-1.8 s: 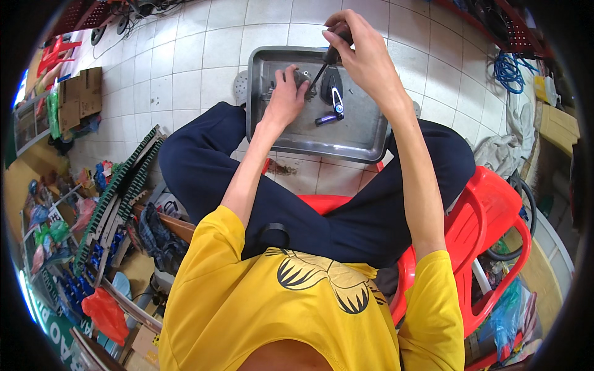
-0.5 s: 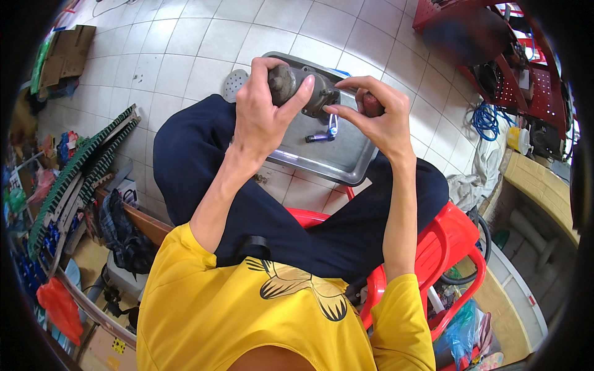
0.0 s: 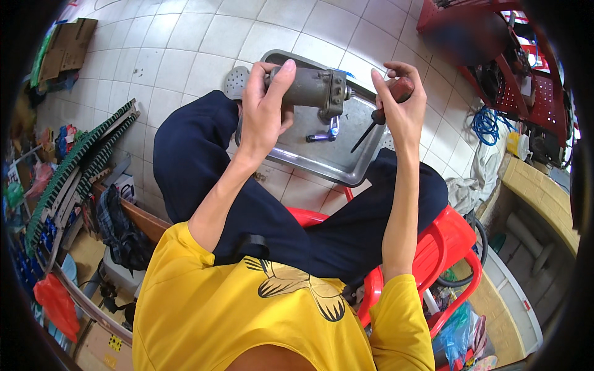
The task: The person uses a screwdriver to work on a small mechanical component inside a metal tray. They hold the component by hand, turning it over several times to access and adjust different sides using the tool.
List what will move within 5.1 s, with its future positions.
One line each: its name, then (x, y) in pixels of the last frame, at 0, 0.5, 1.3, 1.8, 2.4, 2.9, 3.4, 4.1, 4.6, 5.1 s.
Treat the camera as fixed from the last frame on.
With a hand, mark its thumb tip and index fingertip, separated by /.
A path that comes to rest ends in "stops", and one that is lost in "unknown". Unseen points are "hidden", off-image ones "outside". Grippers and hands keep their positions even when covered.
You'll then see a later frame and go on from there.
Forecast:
dark gray cylindrical starter motor: (311, 89) (340, 87) (329, 92) (317, 88) (308, 95) (319, 104) stops
long screwdriver with red and black handle: (380, 115) (389, 94) (389, 138) (379, 151) (378, 153) (370, 140) (344, 178) (338, 181) stops
left hand: (289, 64)/(290, 78) (319, 73)/(316, 87) (338, 106)/(332, 96) (339, 106)/(311, 75) (333, 116)/(312, 89) (321, 75)/(332, 99) (302, 69)/(331, 101) (292, 73)/(325, 105) (295, 75)/(327, 105) (298, 77)/(327, 103)
right hand: (371, 74)/(383, 67) (374, 68)/(382, 61) (413, 136)/(420, 156) (378, 166)/(375, 154) (366, 162)/(364, 153) (367, 151)/(357, 145) (340, 199)/(346, 187) (336, 201)/(341, 193) stops

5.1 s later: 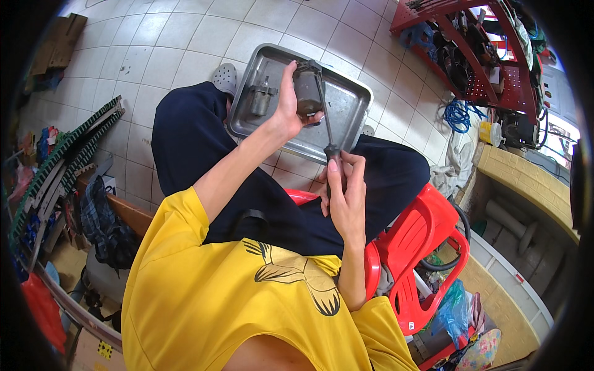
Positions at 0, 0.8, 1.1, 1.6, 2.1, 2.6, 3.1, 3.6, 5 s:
dark gray cylindrical starter motor: (308, 89) (310, 90) (310, 89) (310, 91) (310, 91) (311, 92) (305, 89) (302, 94) (283, 102)
long screwdriver with red and black handle: (331, 147) (337, 147) (335, 147) (333, 146) (334, 149) (336, 148) (337, 139) (332, 128) (312, 93)
left hand: (293, 62)/(317, 85) (293, 61)/(318, 87) (294, 61)/(318, 87) (296, 61)/(319, 88) (295, 61)/(319, 86) (296, 62)/(320, 89) (287, 61)/(316, 86) (281, 73)/(312, 94) (265, 94)/(296, 101)
right hand: (332, 163)/(336, 159) (337, 163)/(340, 157) (336, 163)/(340, 158) (332, 163)/(338, 157) (333, 165)/(339, 160) (335, 164)/(340, 158) (334, 154)/(345, 145) (326, 143)/(346, 138) (306, 120)/(322, 107)

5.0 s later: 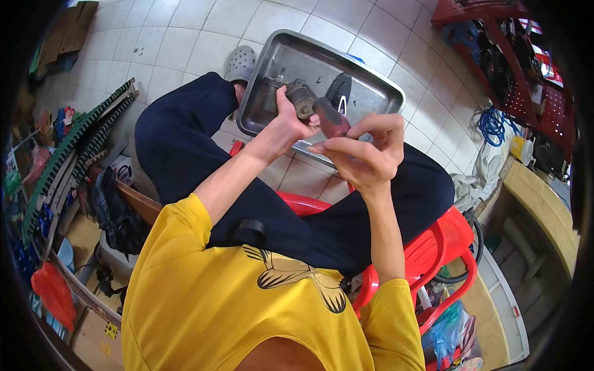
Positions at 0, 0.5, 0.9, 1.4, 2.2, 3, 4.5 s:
long screwdriver with red and black handle: (324, 110) (318, 111) (322, 113) (323, 112) (321, 109) (309, 112) (312, 104)
left hand: (281, 87)/(315, 99) (284, 80)/(324, 93) (284, 79)/(319, 95) (288, 81)/(318, 96) (299, 87)/(314, 100) (287, 87)/(305, 103) (289, 88)/(308, 100)
right hand: (315, 141)/(333, 134) (314, 144)/(313, 139) (312, 146)/(321, 136) (314, 145)/(319, 143) (313, 132)/(334, 123) (305, 136)/(324, 128) (308, 130)/(321, 124)

